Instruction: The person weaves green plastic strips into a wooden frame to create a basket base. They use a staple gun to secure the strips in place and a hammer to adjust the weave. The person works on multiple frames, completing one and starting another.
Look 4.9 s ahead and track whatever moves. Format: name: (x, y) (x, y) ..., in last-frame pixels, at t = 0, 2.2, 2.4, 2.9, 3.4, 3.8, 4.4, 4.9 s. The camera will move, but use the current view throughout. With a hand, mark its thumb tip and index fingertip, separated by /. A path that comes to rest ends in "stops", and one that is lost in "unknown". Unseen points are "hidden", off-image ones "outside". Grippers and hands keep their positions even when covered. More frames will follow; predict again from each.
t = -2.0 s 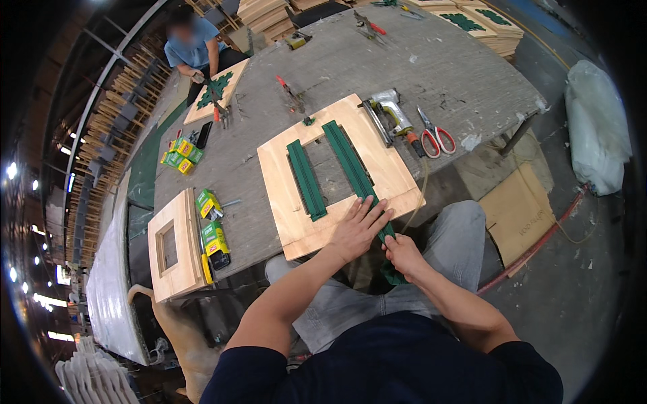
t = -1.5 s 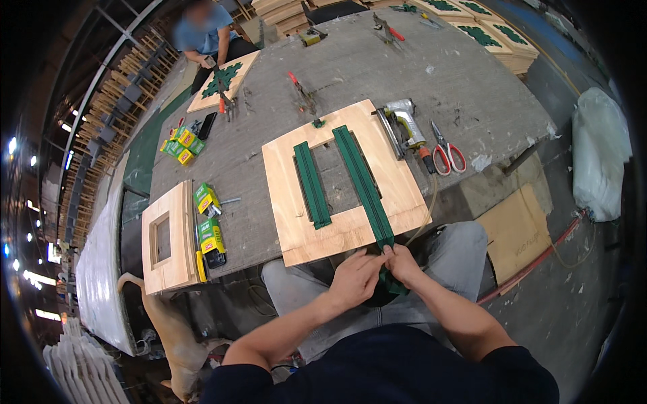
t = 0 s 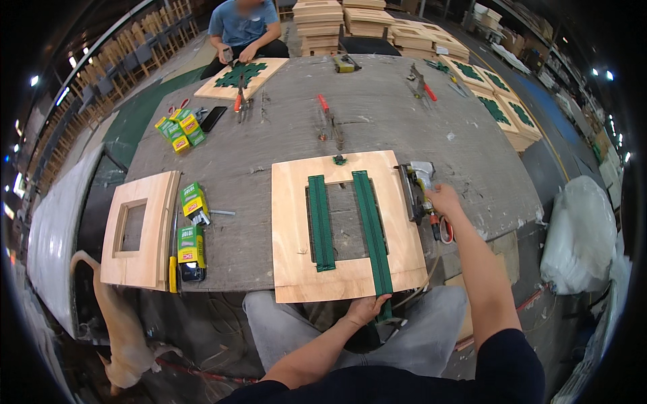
long green webbing strip: (381, 275) (381, 277) (380, 282) (354, 282) (356, 286) (357, 285) (373, 252) (369, 254)
pneumatic staple gun: (422, 188) (391, 285) (414, 287) (406, 283) (399, 282) (391, 284) (415, 227) (411, 200)
left hand: (390, 295)/(385, 287) (384, 291)/(382, 285) (385, 297)/(388, 302) (368, 233)/(373, 244) (371, 232)/(376, 244) (371, 231)/(375, 242) (378, 261)/(370, 263) (373, 263)/(365, 268)
right hand: (426, 191)/(434, 188) (380, 285)/(385, 278) (401, 280)/(408, 272) (391, 277)/(395, 275) (383, 280)/(389, 275) (376, 283)/(380, 279) (413, 207)/(410, 215) (416, 199)/(422, 194)

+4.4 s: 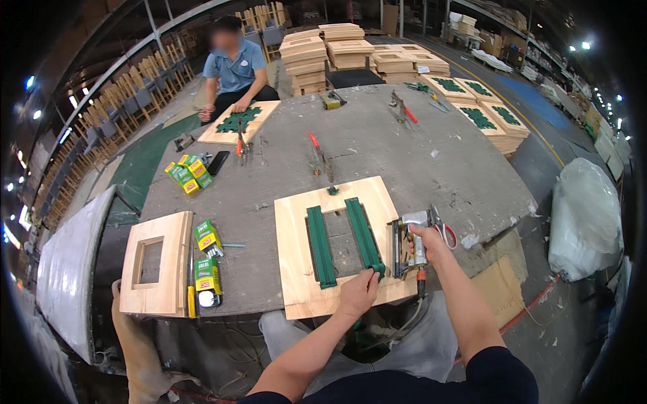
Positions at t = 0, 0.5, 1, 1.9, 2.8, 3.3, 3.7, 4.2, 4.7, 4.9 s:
long green webbing strip: (375, 267) (372, 269) (375, 269) (359, 299) (312, 316) (306, 323) (314, 316) (320, 323) (358, 245) (353, 250)
pneumatic staple gun: (412, 240) (411, 216) stops
red-handled scissors: (443, 229) (443, 229) (447, 236) (418, 279) (431, 250) (456, 232) stops
left hand: (379, 274)/(373, 277) (376, 277)/(369, 282) (375, 272)/(368, 276) (361, 255)/(365, 267) (300, 289)/(309, 291) (295, 313)/(298, 310) (309, 315)/(305, 310) (318, 324)/(316, 317) (345, 231)/(346, 237) (337, 220)/(343, 218)
right hand: (410, 223)/(408, 231) (413, 216)/(419, 210) (443, 241)/(446, 225) (409, 283)/(405, 267) (423, 255)/(430, 241) (428, 262)/(434, 256) (412, 297)/(417, 287) (426, 277)/(432, 268) (393, 279)/(370, 268) (385, 288)/(369, 275)

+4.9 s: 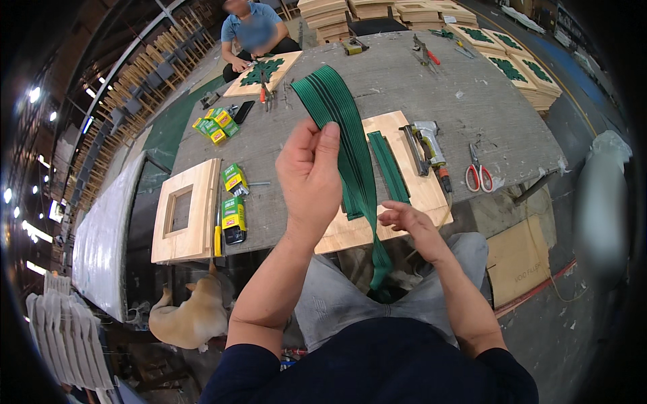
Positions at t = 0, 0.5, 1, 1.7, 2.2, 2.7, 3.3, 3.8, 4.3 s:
long green webbing strip: (352, 157) (320, 136) (373, 250) (347, 245) (349, 235) (354, 240) (381, 239) (380, 245) (384, 244)
left hand: (333, 126)/(341, 126) (271, 94)/(279, 81) (352, 302)/(373, 283) (302, 184)/(315, 174) (325, 197)/(341, 190) (329, 199)/(344, 197) (377, 238)/(379, 235) (377, 234)/(380, 238) (380, 237)/(378, 230)
right hand: (400, 215)/(385, 202) (356, 264)/(361, 254) (406, 222)/(399, 224) (383, 287)/(387, 282) (368, 267)/(372, 263) (386, 277)/(384, 271) (395, 237)/(396, 237) (392, 242)/(393, 232) (395, 240)/(395, 231)

